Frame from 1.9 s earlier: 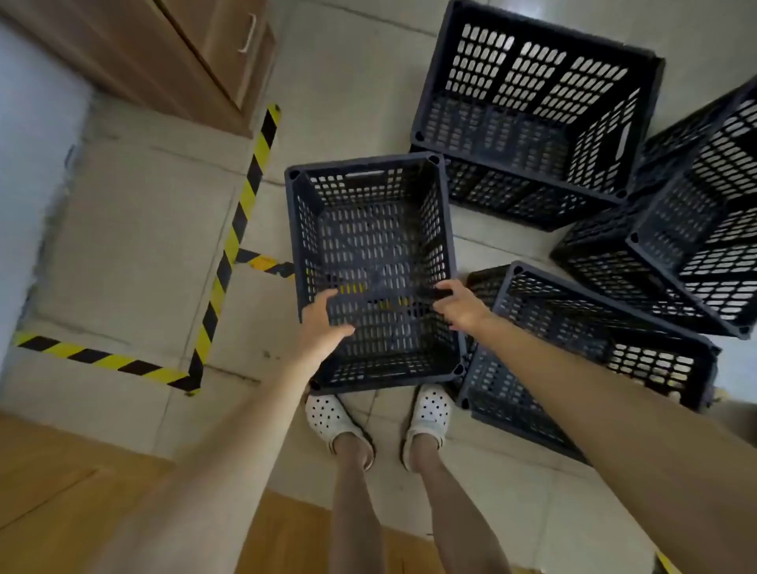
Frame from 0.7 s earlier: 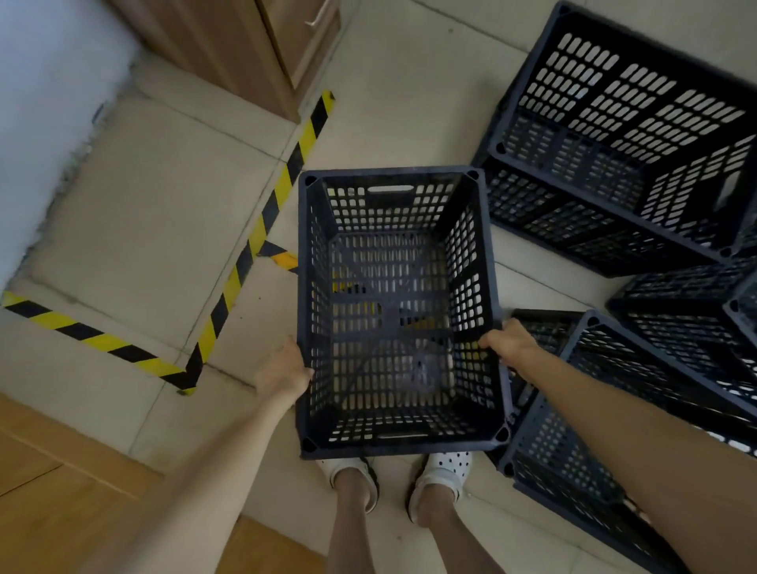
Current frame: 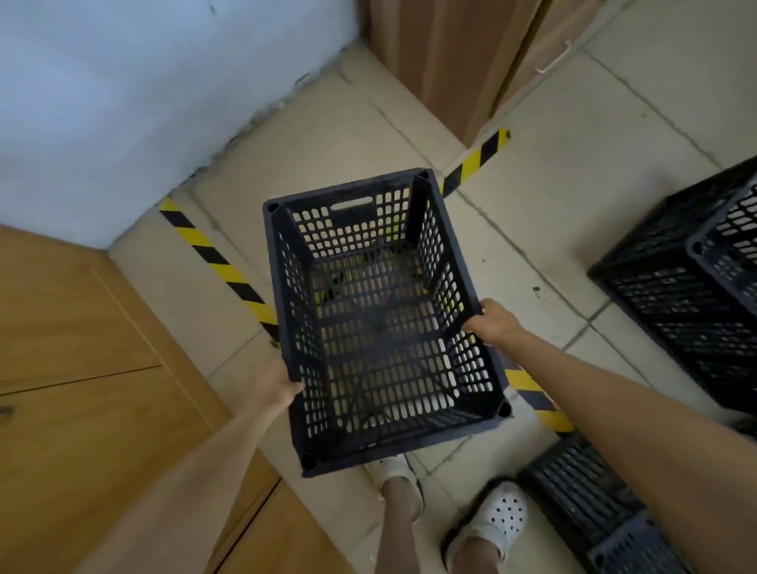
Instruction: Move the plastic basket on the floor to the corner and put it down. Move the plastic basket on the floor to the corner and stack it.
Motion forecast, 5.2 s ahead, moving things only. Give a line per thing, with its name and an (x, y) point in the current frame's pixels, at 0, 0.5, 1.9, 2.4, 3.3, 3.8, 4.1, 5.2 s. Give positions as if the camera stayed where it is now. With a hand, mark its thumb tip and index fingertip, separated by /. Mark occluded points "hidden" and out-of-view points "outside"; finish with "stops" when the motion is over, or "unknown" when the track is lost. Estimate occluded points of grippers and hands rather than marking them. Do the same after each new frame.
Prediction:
black plastic basket: (381, 320) (323, 275) (281, 166) stops
black plastic basket: (603, 515) (603, 515) (603, 515) (603, 515) (603, 515) (603, 515) (603, 515) (561, 464)
left hand: (300, 380)/(300, 369) (246, 343)/(233, 333) (318, 255)/(317, 229) (373, 221)/(374, 188) outside outside outside outside
right hand: (464, 327)/(476, 314) (368, 243)/(377, 248) (346, 230)/(357, 200) (417, 218)/(409, 209) outside outside outside outside

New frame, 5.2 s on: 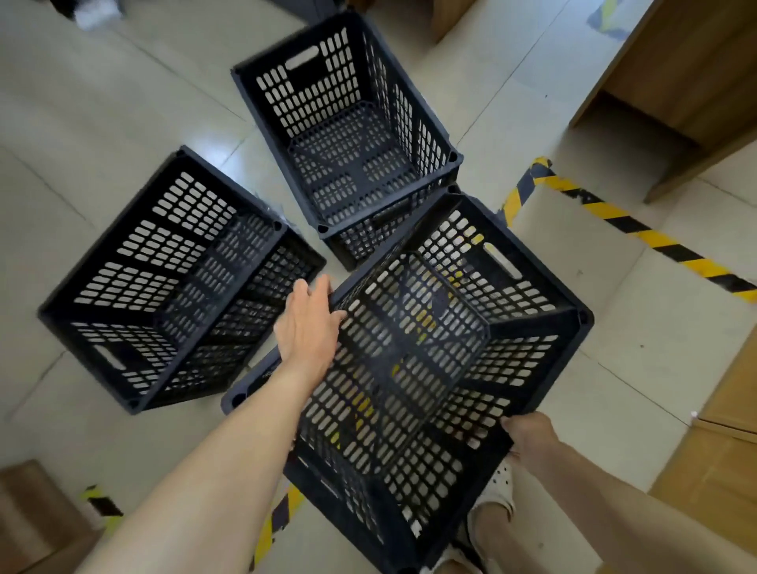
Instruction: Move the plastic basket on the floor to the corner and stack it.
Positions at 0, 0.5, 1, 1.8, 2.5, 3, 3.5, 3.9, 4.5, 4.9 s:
black plastic basket: (414, 373) (321, 438) outside hidden hidden hidden outside outside outside outside
left hand: (343, 307)/(327, 293) (127, 317)/(89, 277) unknown
right hand: (498, 422)/(506, 426) (481, 491)/(481, 479) (118, 571)/(243, 489) unknown

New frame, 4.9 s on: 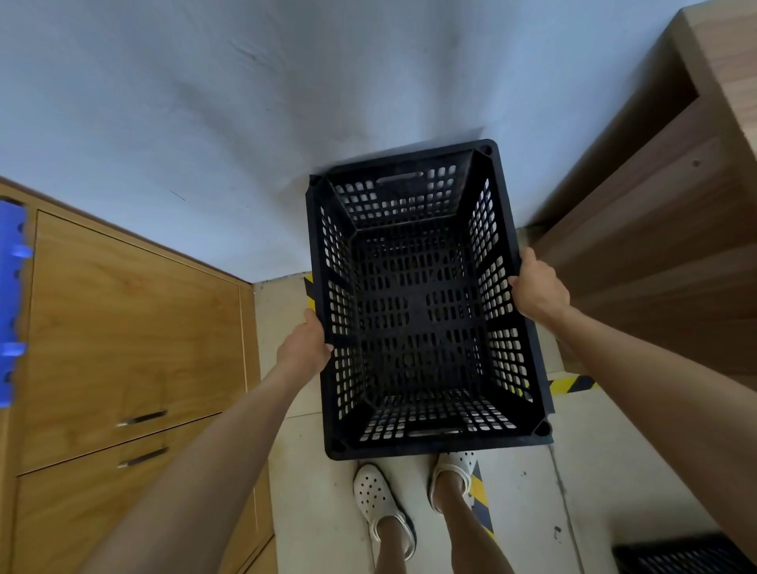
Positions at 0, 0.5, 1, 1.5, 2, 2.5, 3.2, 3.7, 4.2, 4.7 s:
black plastic basket: (422, 304) (423, 302) (416, 307) (419, 307) (413, 288) (402, 271) stops
left hand: (328, 346)/(312, 321) (328, 345)/(315, 321) (323, 347)/(311, 327) (325, 344)/(311, 326) (360, 381)/(361, 361) (505, 474)/(502, 471) outside outside outside outside
right hand: (515, 275)/(522, 256) (521, 288)/(528, 272) (513, 296)/(524, 281) (521, 304)/(526, 281) (528, 385)/(529, 348) outside/(581, 537) outside outside outside outside

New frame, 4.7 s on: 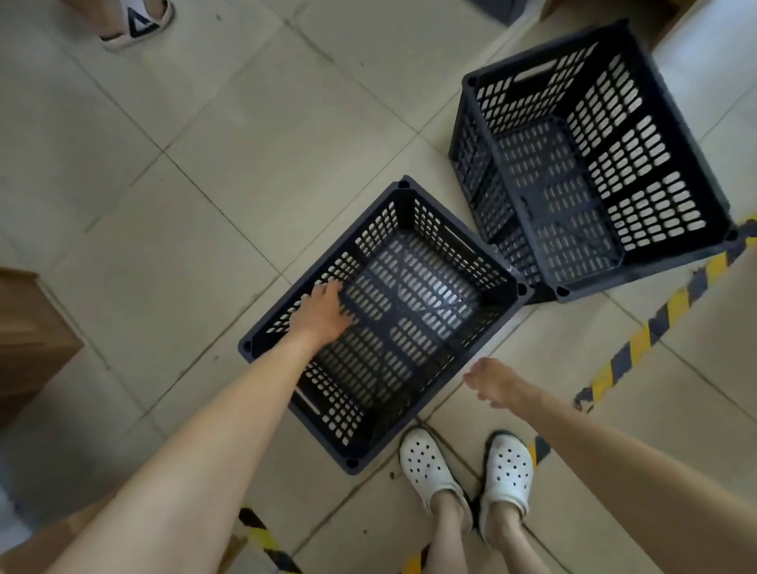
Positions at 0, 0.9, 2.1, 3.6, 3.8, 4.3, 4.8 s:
black plastic basket: (388, 320) (396, 341) outside outside outside outside outside
left hand: (360, 315)/(342, 284) (307, 312)/(300, 294) unknown

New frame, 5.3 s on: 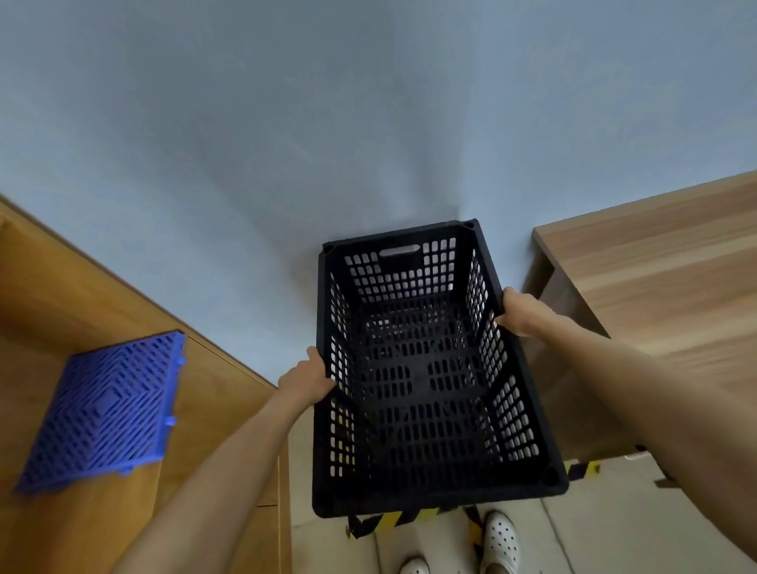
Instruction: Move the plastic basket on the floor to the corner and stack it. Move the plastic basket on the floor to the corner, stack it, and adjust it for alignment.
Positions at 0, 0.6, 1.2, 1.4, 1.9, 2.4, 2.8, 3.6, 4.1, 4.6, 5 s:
black plastic basket: (423, 369) (424, 362) (412, 335) stops
left hand: (331, 380)/(315, 362) (340, 375)/(331, 368) (570, 467)/(566, 465) outside outside unknown
right hand: (498, 319)/(507, 305) (510, 380)/(517, 337) (586, 523)/(583, 479) outside outside unknown

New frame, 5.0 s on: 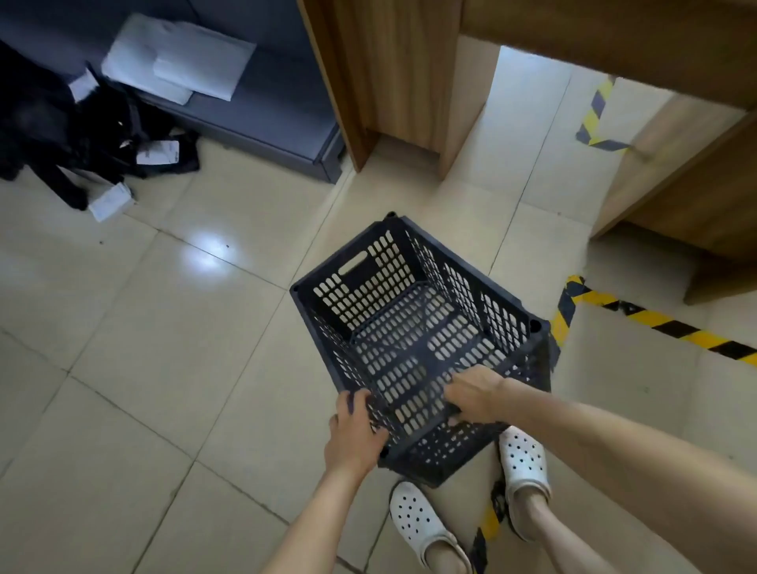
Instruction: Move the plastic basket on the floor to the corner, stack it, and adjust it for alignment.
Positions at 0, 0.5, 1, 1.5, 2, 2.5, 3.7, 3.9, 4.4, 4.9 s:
black plastic basket: (420, 343) (471, 390) (409, 332) (221, 256) outside outside hidden hidden hidden hidden
left hand: (384, 427)/(369, 392) (383, 470)/(372, 465) (253, 401)/(240, 384) outside unknown
right hand: (450, 417)/(454, 395) (470, 449)/(470, 416) (401, 443)/(415, 402) unknown

